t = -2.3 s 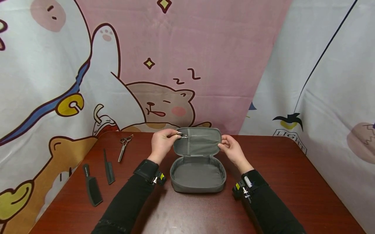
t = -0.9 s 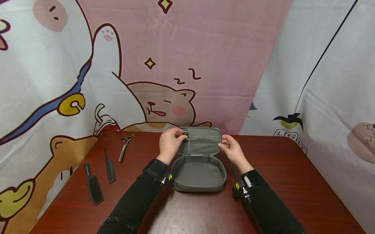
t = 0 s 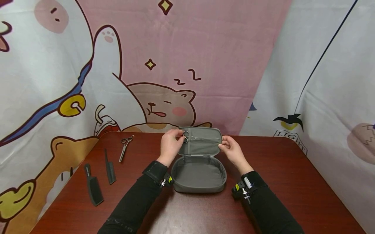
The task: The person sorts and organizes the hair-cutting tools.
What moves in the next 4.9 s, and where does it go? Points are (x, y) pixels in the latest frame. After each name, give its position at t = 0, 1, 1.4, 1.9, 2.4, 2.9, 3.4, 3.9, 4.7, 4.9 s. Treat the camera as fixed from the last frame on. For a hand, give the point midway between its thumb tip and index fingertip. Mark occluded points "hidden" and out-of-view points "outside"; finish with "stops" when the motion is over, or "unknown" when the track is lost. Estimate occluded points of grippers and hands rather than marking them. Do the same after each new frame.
grey zippered case: (199, 161) (198, 160) (199, 161) (198, 163) (198, 164) (198, 166) stops
left hand: (186, 136) (181, 149) (178, 158) (178, 165) (177, 170) (175, 172) (175, 172) (175, 172) (172, 163) (166, 160)

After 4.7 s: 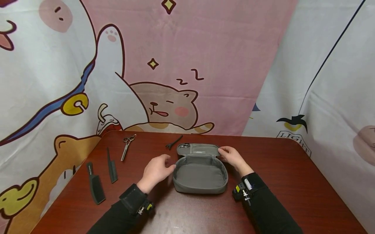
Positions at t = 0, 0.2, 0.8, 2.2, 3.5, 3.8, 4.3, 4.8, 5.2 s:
silver thinning scissors: (127, 147) (127, 147) (127, 147) (127, 147) (128, 144) (128, 145) (127, 142) (127, 141) (133, 137)
left hand: (174, 163) (168, 160) (151, 154) (133, 150) (126, 153) (126, 152) (123, 150) (124, 150) (131, 145)
right hand: (221, 150) (221, 150) (222, 151) (228, 157) (219, 161) (217, 162) unknown

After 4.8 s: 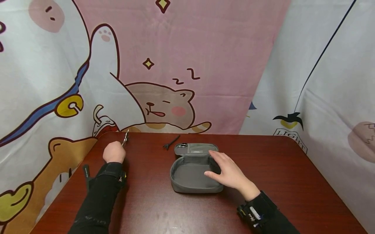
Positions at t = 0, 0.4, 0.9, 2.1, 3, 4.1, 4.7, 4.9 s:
silver thinning scissors: (124, 142) (129, 138) (143, 132) (177, 142) (189, 149) (192, 150) (195, 154) (195, 156)
left hand: (121, 151) (127, 147) (142, 143) (177, 153) (189, 162) (190, 166) (184, 160) (182, 157)
right hand: (209, 163) (207, 162) (205, 161) (193, 151) (191, 150) (192, 151) (196, 154) (196, 157)

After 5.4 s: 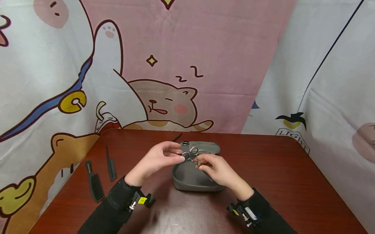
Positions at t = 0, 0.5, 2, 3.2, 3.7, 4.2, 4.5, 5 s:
silver thinning scissors: (196, 162) (196, 167) (194, 171) (190, 170) (184, 170) (177, 168) (173, 167) (171, 165)
left hand: (183, 153) (187, 157) (186, 166) (182, 165) (173, 166) (166, 165) (162, 165) (160, 163)
right hand: (198, 166) (196, 172) (196, 174) (196, 170) (206, 160) (215, 152) (218, 150) (222, 147)

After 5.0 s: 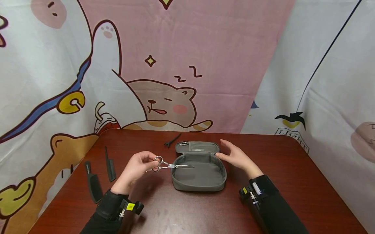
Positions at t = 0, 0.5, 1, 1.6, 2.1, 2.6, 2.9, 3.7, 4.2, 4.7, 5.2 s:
silver thinning scissors: (171, 166) (170, 167) (170, 168) (171, 169) (171, 168) (170, 157) (169, 153) (165, 150) (166, 150) (167, 149) (171, 148)
left hand: (160, 164) (159, 164) (158, 165) (159, 167) (159, 165) (158, 157) (158, 154) (155, 149) (156, 150) (158, 149) (161, 148)
right hand: (221, 147) (221, 145) (221, 144) (219, 148) (220, 147) (220, 144) (220, 143) (220, 141) stops

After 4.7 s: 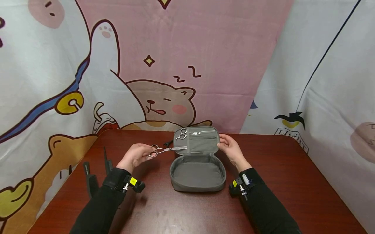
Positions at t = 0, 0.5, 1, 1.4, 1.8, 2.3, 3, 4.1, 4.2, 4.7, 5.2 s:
silver thinning scissors: (166, 150) (170, 149) (173, 148) (175, 148) (178, 147) (179, 148) (179, 148) (184, 149) (184, 149) (187, 149) (190, 150)
left hand: (157, 149) (160, 148) (163, 148) (166, 149) (171, 149) (174, 149) (174, 149) (175, 147) (176, 148) (180, 147) (183, 148)

